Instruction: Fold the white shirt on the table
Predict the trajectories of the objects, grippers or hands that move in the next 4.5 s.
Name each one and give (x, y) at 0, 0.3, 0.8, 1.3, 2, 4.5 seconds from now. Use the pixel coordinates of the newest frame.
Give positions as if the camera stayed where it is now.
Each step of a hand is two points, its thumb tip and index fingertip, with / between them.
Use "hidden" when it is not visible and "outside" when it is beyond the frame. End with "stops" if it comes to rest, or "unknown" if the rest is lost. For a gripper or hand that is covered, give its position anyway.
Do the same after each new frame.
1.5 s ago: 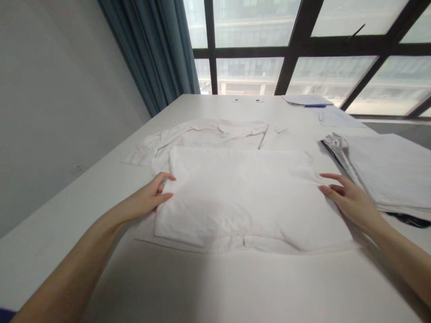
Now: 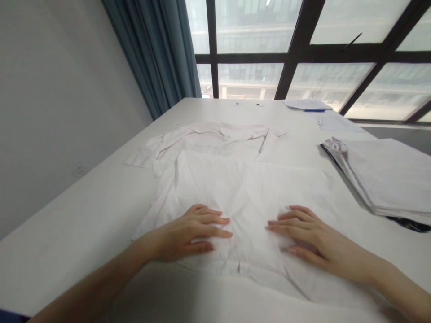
white shirt: (249, 217) (251, 216) (248, 216) (250, 217) (250, 210) (248, 208)
left hand: (215, 250)/(232, 239) (223, 226)/(233, 211) (229, 182)/(233, 168) (191, 158)/(190, 151) (180, 154)/(179, 155) (183, 155)/(178, 153)
right hand: (288, 248)/(266, 229) (280, 217)/(266, 205) (270, 185)/(267, 172) (316, 174)/(320, 170) (314, 157)/(311, 156) (311, 162)/(306, 159)

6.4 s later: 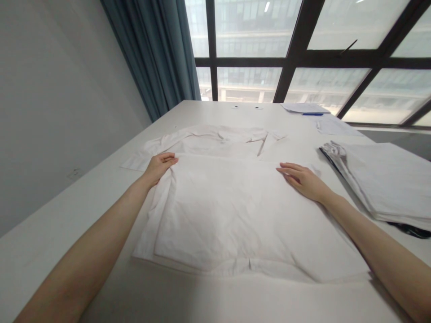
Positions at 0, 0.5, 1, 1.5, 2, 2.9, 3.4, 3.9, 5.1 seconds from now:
right hand: (287, 176)/(276, 170) (290, 172)/(283, 167) (291, 172)/(285, 166) (291, 172)/(284, 164) (292, 172)/(284, 163) (247, 179)/(240, 168) (258, 180)/(254, 167) (282, 175)/(279, 164) (272, 213)/(265, 192)

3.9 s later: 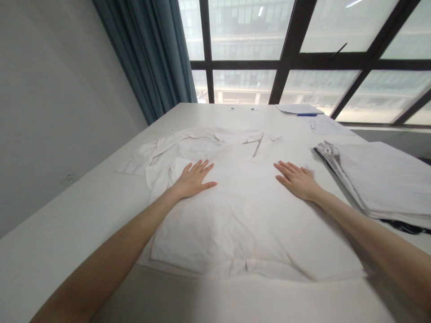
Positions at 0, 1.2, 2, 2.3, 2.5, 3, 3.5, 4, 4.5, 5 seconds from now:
left hand: (215, 183)/(212, 165) (229, 245)/(239, 213) (226, 276)/(247, 252) (219, 286)/(241, 257) (213, 290)/(235, 261) (218, 218)/(229, 214) (231, 227)/(233, 198) (199, 224)/(200, 195) (235, 187)/(232, 171) (197, 168)/(194, 158)
right hand: (277, 176)/(274, 165) (268, 213)/(261, 193) (258, 244)/(243, 219) (274, 257)/(261, 224) (287, 261)/(276, 226) (288, 221)/(273, 213) (272, 215)/(263, 192) (302, 217)/(297, 193) (268, 183)/(263, 171) (291, 175)/(290, 165)

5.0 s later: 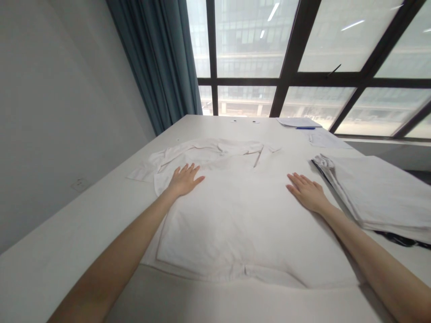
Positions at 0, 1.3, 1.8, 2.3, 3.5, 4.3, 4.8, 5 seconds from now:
white shirt: (247, 223) (248, 221) (255, 218) (262, 216) (261, 200) (264, 202) (265, 198) (264, 195)
left hand: (202, 176)/(199, 167) (182, 168)/(185, 164) (184, 169)/(188, 166) (188, 172)/(190, 169) (212, 188)/(215, 192) (217, 202)/(221, 206) (229, 199)/(217, 207) (227, 195)/(219, 203)
right hand: (289, 185)/(289, 177) (304, 179)/(309, 171) (309, 182)/(319, 191) (317, 184)/(322, 182) (260, 205)/(257, 206) (273, 220)/(261, 216) (272, 214)/(263, 209) (272, 214)/(265, 210)

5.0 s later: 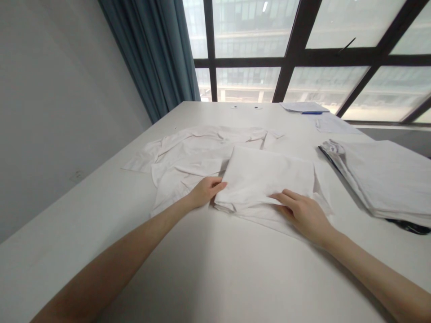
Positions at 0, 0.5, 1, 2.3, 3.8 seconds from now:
left hand: (229, 184)/(220, 193) (230, 187)/(220, 191) (228, 184)/(227, 178) (236, 207)/(241, 212) (243, 213)/(236, 213)
right hand: (278, 203)/(270, 199) (306, 212)/(305, 211) (291, 225)/(305, 228) (313, 223)/(314, 223) (308, 226)/(312, 231)

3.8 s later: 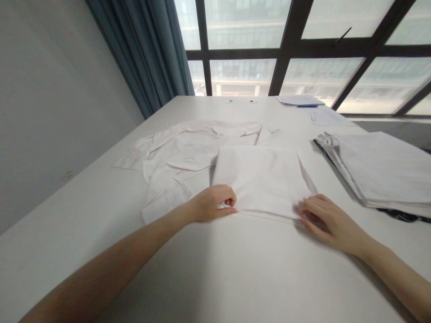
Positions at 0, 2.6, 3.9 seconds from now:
white shirt: (260, 182) (267, 198) (266, 197)
left hand: (237, 208)/(230, 209) (218, 163)/(227, 159) (215, 161)/(224, 156)
right hand: (302, 219)/(306, 223) (297, 154)/(297, 155) (292, 164)/(289, 159)

